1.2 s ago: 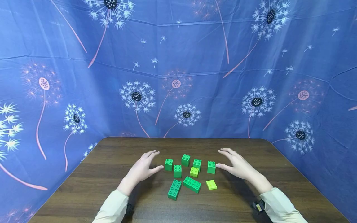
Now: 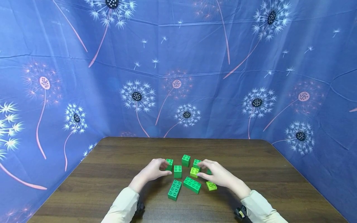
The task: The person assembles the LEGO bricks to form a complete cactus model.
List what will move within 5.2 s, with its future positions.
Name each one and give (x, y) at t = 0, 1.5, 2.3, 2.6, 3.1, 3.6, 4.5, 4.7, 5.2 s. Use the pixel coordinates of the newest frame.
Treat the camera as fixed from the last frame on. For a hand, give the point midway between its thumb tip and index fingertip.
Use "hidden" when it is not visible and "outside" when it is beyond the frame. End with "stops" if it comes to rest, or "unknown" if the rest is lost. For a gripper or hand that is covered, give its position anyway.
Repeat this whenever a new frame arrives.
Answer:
tall green square brick: (177, 172) (176, 173) (176, 173) (176, 171) (177, 171) (181, 172) (188, 178) (190, 179) (190, 183)
long green brick: (192, 185) (193, 185) (193, 184) (195, 182) (198, 177) (203, 176) (207, 173) (207, 173) (204, 174)
left hand: (173, 171) (177, 172) (178, 173) (178, 172) (179, 170) (183, 172) (191, 178) (193, 180) (193, 185)
right hand: (200, 172) (197, 186) (197, 186) (197, 184) (201, 178) (205, 177) (210, 174) (209, 174) (206, 175)

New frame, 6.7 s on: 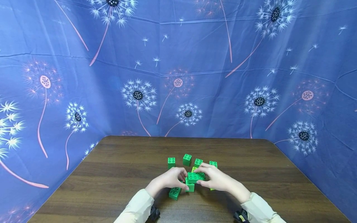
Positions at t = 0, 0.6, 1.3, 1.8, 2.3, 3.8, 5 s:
long green brick: (175, 193) (175, 193) (175, 193) (175, 193) (175, 193) (175, 193) (167, 185)
left hand: (191, 185) (191, 186) (191, 186) (192, 185) (192, 186) (191, 186) (180, 182)

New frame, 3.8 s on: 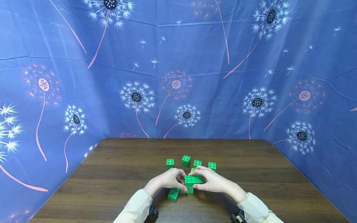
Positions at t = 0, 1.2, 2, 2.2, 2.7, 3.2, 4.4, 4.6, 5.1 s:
long green brick: (173, 194) (166, 186) stops
left hand: (190, 187) (179, 183) (189, 174) (191, 173) (194, 171) (195, 172) (196, 175) (195, 175) (192, 174)

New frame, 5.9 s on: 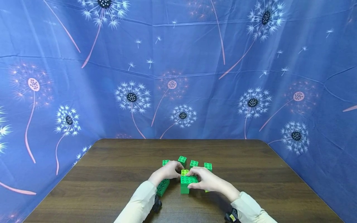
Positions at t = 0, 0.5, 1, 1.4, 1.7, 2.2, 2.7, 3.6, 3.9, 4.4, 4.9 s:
lime square brick: (185, 173) (184, 172) (184, 171) (183, 171) (181, 170) (180, 168) (181, 167) (182, 168) (183, 170) stops
left hand: (186, 175) (185, 174) (185, 173) (185, 173) (182, 172) (181, 169) (182, 168) (185, 170) (185, 172) stops

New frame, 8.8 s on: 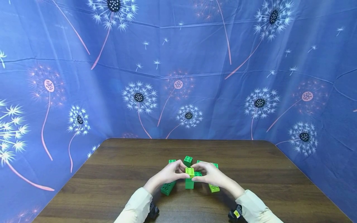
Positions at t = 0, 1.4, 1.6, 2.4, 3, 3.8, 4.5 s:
long green brick: (168, 188) (168, 188) (168, 188) (168, 188) (167, 184) (169, 180) (169, 178)
left hand: (191, 175) (190, 175) (189, 176) (177, 176) (175, 180) stops

